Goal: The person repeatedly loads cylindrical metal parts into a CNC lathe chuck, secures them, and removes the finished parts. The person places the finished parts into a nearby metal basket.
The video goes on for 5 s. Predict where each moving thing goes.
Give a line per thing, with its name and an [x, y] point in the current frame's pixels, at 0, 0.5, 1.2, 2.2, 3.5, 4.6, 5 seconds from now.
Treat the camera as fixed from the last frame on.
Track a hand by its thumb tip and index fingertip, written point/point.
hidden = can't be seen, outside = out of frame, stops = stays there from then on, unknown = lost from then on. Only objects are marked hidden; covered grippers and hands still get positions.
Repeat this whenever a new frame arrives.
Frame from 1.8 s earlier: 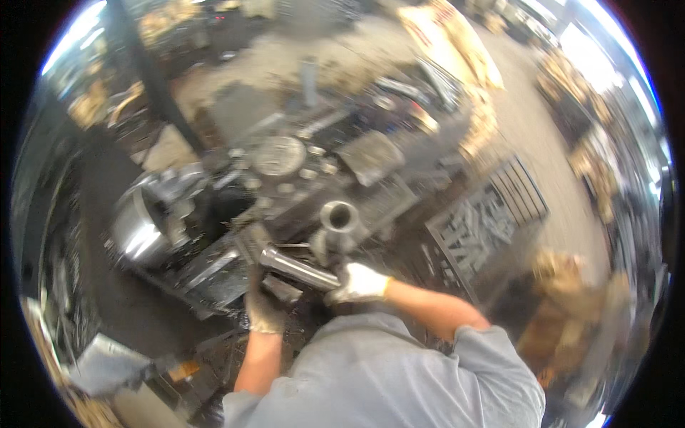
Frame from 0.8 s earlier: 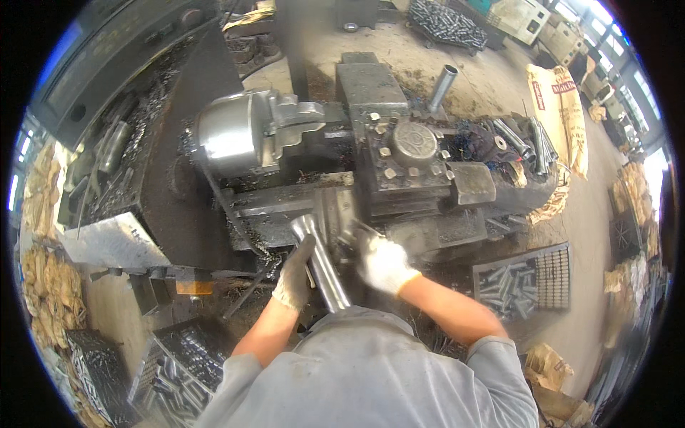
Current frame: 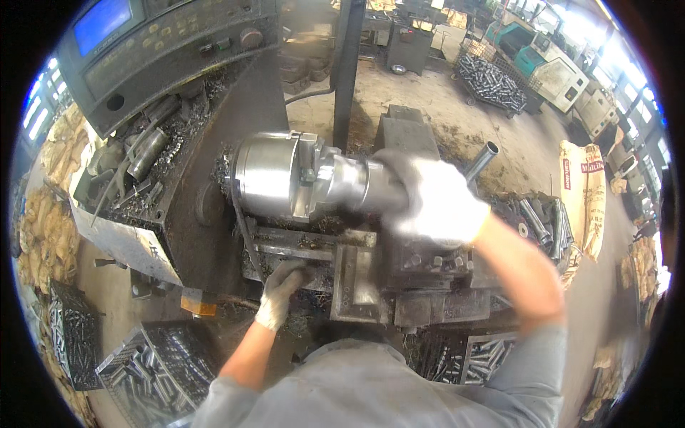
left hand: [298, 272]/[303, 263] [208, 326]/[218, 322] [191, 317]/[187, 313] [432, 371]/[447, 364] outside outside outside
right hand: [395, 218]/[387, 172] [377, 204]/[376, 184] [435, 201]/[431, 171] [429, 397]/[439, 387] unknown

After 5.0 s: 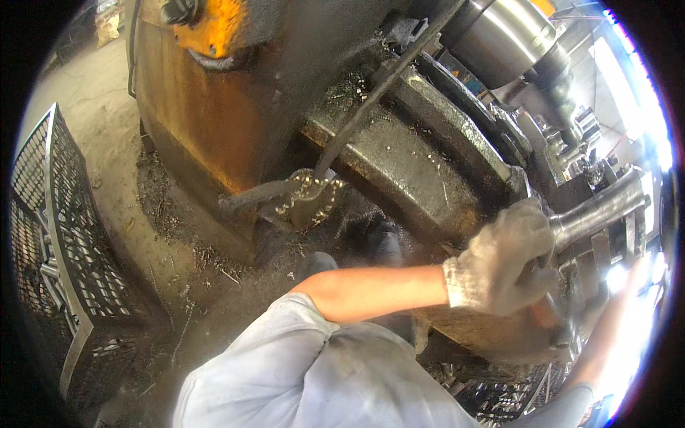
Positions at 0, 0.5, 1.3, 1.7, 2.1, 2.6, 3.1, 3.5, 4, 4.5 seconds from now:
flared steel tube: [575, 121] [575, 121] [575, 121] [575, 121] [575, 121] [575, 121] [552, 119] [622, 119] [578, 259] [624, 296]
half-round metal sleeve: hidden hidden hidden hidden hidden hidden hidden [604, 145] [517, 293] [540, 228]
half-round metal sleeve: hidden hidden hidden hidden hidden hidden hidden [605, 135] [527, 290] [549, 256]
steel lathe chuck: [503, 37] [503, 37] [503, 37] [503, 37] [503, 37] [498, 31] [502, 30] [518, 25] stops
left hand: [544, 274]/[534, 261] [546, 253]/[535, 251] [509, 270]/[519, 273] [552, 240]/[568, 223] [569, 162]/[578, 142] [513, 47]/[524, 17] [520, 50]/[529, 20] [546, 57]/[548, 22] [543, 255]/[519, 257] [550, 254]/[528, 188]
right hand: [637, 219]/[637, 203] [632, 233]/[634, 213] [611, 218]/[609, 199] [587, 178]/[572, 175] [551, 168]/[547, 173] [567, 104]/[561, 102] [540, 163]/[535, 166] [613, 172]/[615, 153] [527, 358]/[501, 340] [576, 319]/[580, 300]

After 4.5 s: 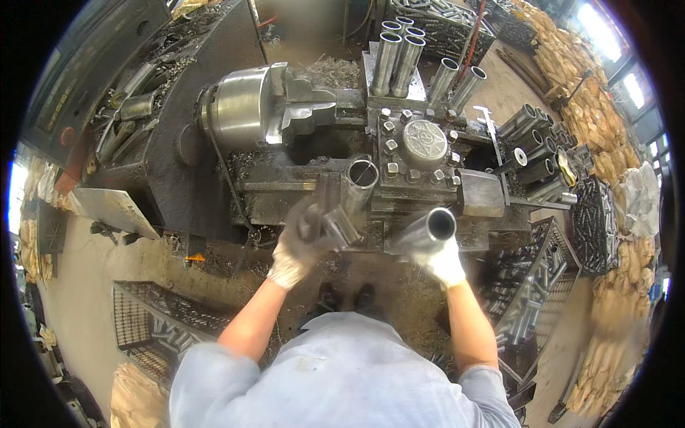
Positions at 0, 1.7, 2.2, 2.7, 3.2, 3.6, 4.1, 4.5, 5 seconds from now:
flared steel tube: [358, 187] [327, 172] [374, 84] [342, 114] [338, 109] [344, 108] [344, 108] [344, 108] hidden
flared steel tube: [422, 234] hidden [419, 232] [419, 232] [419, 232] [419, 232] [419, 232] [419, 232] [302, 343]
half-round metal sleeve: [321, 223] [338, 207] [381, 93] hidden hidden hidden hidden hidden hidden
half-round metal sleeve: [341, 227] [372, 193] [378, 80] hidden hidden hidden hidden hidden hidden
left hand: [332, 232]/[311, 203] [233, 98]/[271, 98] [287, 203]/[270, 198] [242, 268]/[247, 270] [187, 275]/[195, 277] [180, 268]/[182, 269] [103, 110]/[90, 94] [282, 293]/[277, 284] [312, 389]/[304, 385]
right hand: [389, 250]/[398, 233] [323, 245]/[331, 186] [407, 89]/[402, 75] [356, 134]/[359, 112] [349, 125]/[354, 114] [437, 100]/[436, 78] [485, 229]/[488, 214] [445, 249]/[450, 218] [316, 332]/[310, 323]

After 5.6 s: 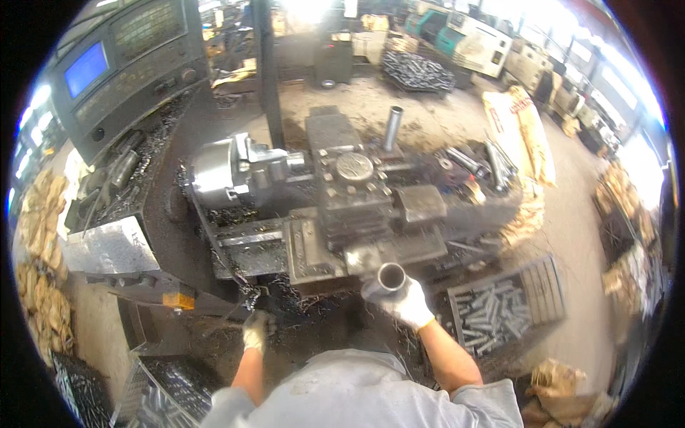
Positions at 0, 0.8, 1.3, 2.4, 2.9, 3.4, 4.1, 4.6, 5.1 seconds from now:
flared steel tube: [289, 162] [289, 162] [289, 162] [301, 162] [278, 229] [330, 268] hidden hidden hidden
flared steel tube: [385, 284] [369, 229] [369, 229] [369, 229] [369, 229] [369, 229] [355, 247] [264, 261] [283, 137]
half-round metal sleeve: hidden hidden hidden hidden [287, 237] [300, 277] [297, 289] [260, 271] [285, 151]
half-round metal sleeve: hidden hidden hidden hidden [293, 221] [302, 235] [315, 252] [301, 245] [283, 136]
left hand: [264, 312]/[268, 315] [217, 294]/[204, 293] [234, 180]/[226, 144] [236, 161]/[222, 138] [294, 229]/[285, 204] [291, 258]/[301, 257] [281, 259]/[309, 267] [256, 242]/[276, 241] [287, 223]/[281, 211]
right hand: [371, 294]/[378, 279] [316, 155]/[307, 146] [331, 145]/[340, 144] [330, 171]/[331, 157] [300, 244]/[303, 235] [344, 312]/[351, 304] [346, 264]/[346, 246] [301, 246]/[305, 242] [313, 150]/[298, 121]

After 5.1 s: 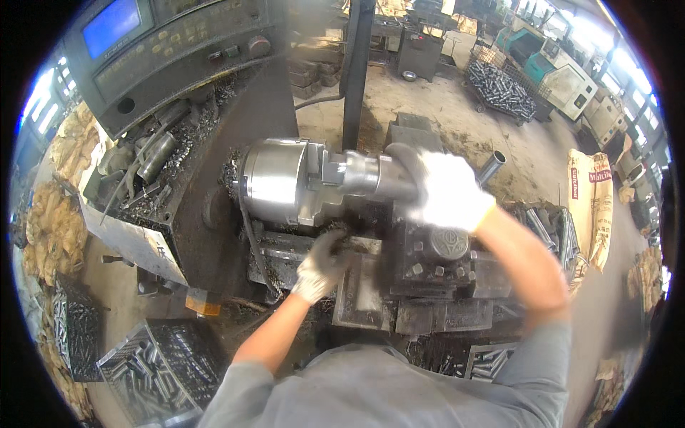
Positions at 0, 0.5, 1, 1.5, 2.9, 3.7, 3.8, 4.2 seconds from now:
flared steel tube: [377, 178] [368, 192] [377, 183] [364, 193] hidden hidden hidden hidden
left hand: [345, 259]/[341, 241] [212, 324]/[222, 325] [203, 313]/[209, 311] [209, 184]/[193, 154] outside outside outside outside
right hand: [408, 202]/[399, 157] [388, 211]/[384, 189] [387, 193]/[377, 166] [378, 331]/[371, 310] outside [188, 420]/[186, 416] [186, 394]/[186, 389] [220, 366]/[222, 362]

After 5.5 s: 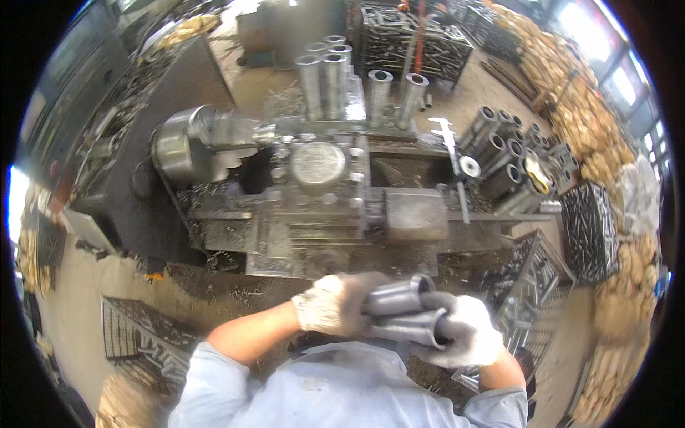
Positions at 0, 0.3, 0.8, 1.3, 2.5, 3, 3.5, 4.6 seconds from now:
flared steel tube: [262, 135] [262, 135] [262, 135] [262, 135] [249, 67] [263, 272] [364, 307] [224, 274]
flared steel tube: [396, 296] [244, 251] [264, 227] stops
flared steel tube: [409, 327] [331, 268] stops
half-round metal sleeve: hidden hidden hidden hidden [276, 82] [265, 282] [249, 255] [214, 275]
half-round metal sleeve: hidden hidden hidden hidden [288, 63] [274, 275] [262, 252] [248, 253]
left hand: [375, 327]/[390, 286] [277, 270]/[266, 246] [276, 241]/[267, 209] [201, 140]/[189, 117] [207, 151]/[184, 121] [252, 267]/[263, 264] [261, 285]/[264, 267] [194, 248]/[220, 243]
right hand: [418, 346]/[415, 326] [330, 287]/[335, 271] [299, 170]/[289, 152] [262, 93]/[264, 78] [291, 106]/[304, 47] [281, 309]/[296, 290] [340, 321]/[341, 277] [244, 259]/[256, 251]

